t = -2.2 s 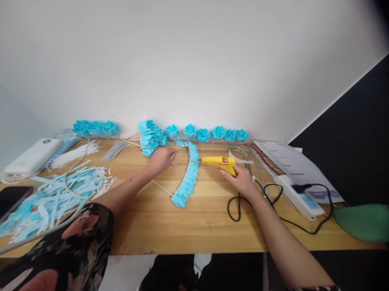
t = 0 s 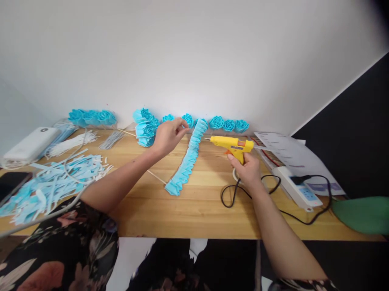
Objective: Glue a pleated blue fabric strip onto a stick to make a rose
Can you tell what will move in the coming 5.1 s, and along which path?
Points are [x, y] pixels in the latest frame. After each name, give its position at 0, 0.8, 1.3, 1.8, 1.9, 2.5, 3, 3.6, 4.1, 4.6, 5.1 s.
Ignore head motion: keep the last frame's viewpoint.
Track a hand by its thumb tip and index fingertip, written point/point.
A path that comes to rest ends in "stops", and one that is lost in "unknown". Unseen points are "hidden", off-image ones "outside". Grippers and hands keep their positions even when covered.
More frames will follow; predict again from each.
yellow hot glue gun: [235, 145] [208, 153] [202, 165] [202, 166] [202, 166] [202, 168] [202, 168] [200, 170] [203, 165] [200, 170] [204, 164]
left hand: [185, 129]/[185, 128] [161, 162]/[158, 166] [157, 176]/[159, 170] [156, 177]/[160, 172] [156, 177]/[160, 172] [157, 177]/[161, 173] [157, 177]/[161, 173] [158, 176]/[160, 177] stops
right hand: [228, 156]/[231, 161] [209, 164]/[208, 162] [205, 173]/[213, 178] [204, 175]/[204, 177] [204, 175]/[203, 176] [203, 177]/[201, 177] [203, 178]/[201, 177] [201, 179]/[198, 176] [203, 175]/[204, 175] [202, 179]/[200, 178] [204, 174]/[205, 175]

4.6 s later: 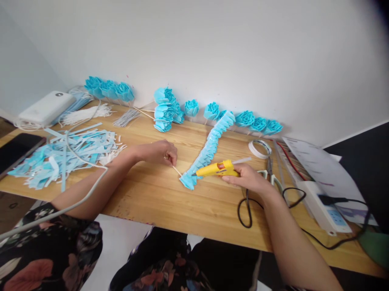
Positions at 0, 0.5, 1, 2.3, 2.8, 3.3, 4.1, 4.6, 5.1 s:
yellow hot glue gun: [219, 168] [226, 162] [221, 169] [223, 166] [224, 165] [221, 166] [224, 165] [220, 167] [227, 162]
right hand: [221, 178]/[217, 176] [225, 173]/[223, 174] [223, 179]/[219, 176] [221, 175]/[218, 171] [220, 175]/[220, 171] [219, 175]/[218, 172] [221, 174]/[220, 170] [219, 175]/[219, 172] [226, 170]/[227, 168]

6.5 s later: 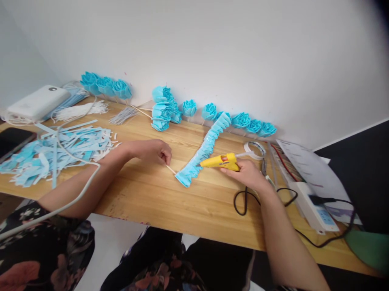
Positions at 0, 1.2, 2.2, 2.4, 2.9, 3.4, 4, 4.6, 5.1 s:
yellow hot glue gun: [222, 161] [230, 156] [234, 153] [233, 151] [228, 155] [227, 156] [227, 155] [233, 154] [225, 156]
right hand: [222, 169]/[224, 168] [227, 166]/[229, 165] [228, 163]/[229, 164] [229, 162]/[231, 162] [228, 164]/[229, 163] [227, 164]/[228, 164] [226, 164]/[230, 164] [228, 166]/[228, 163] [225, 167]/[226, 166]

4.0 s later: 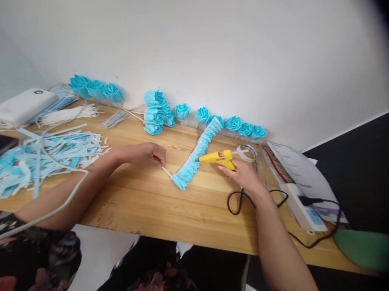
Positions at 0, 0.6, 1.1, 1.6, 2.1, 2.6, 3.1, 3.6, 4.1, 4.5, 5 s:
yellow hot glue gun: [220, 158] [225, 157] [217, 159] [214, 170] [213, 170] [210, 170] [218, 165] [220, 167] [221, 168] [221, 169] [215, 176]
right hand: [219, 167]/[223, 167] [220, 170]/[220, 166] [217, 171]/[218, 169] [213, 179]/[212, 176] [213, 179]/[213, 178] [211, 179]/[212, 176] [216, 176]/[215, 174] [227, 163]/[229, 181] [226, 166]/[230, 180] [227, 165]/[230, 179] [220, 169]/[227, 185]

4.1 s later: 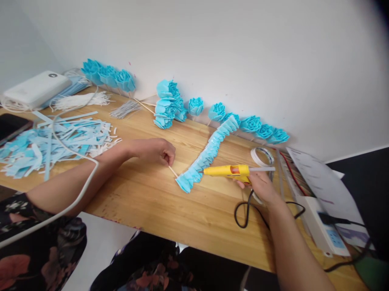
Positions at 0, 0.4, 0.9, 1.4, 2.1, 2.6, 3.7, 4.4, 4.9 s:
yellow hot glue gun: [232, 171] [233, 173] [226, 180] [222, 180] [230, 177] [225, 177] [229, 173] [230, 170] [231, 169]

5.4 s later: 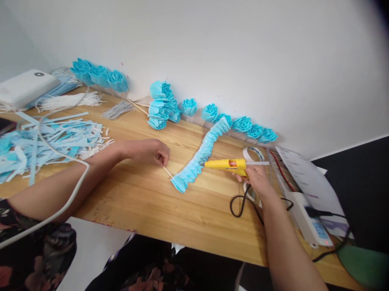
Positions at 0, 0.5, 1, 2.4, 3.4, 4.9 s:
yellow hot glue gun: [231, 164] [229, 164] [231, 160] [228, 157] [228, 159] [223, 176]
right hand: [238, 167]/[238, 178] [237, 167]/[236, 178] [239, 163]/[235, 174] [239, 159]/[235, 173] [239, 160]/[237, 176] [229, 176]/[228, 181]

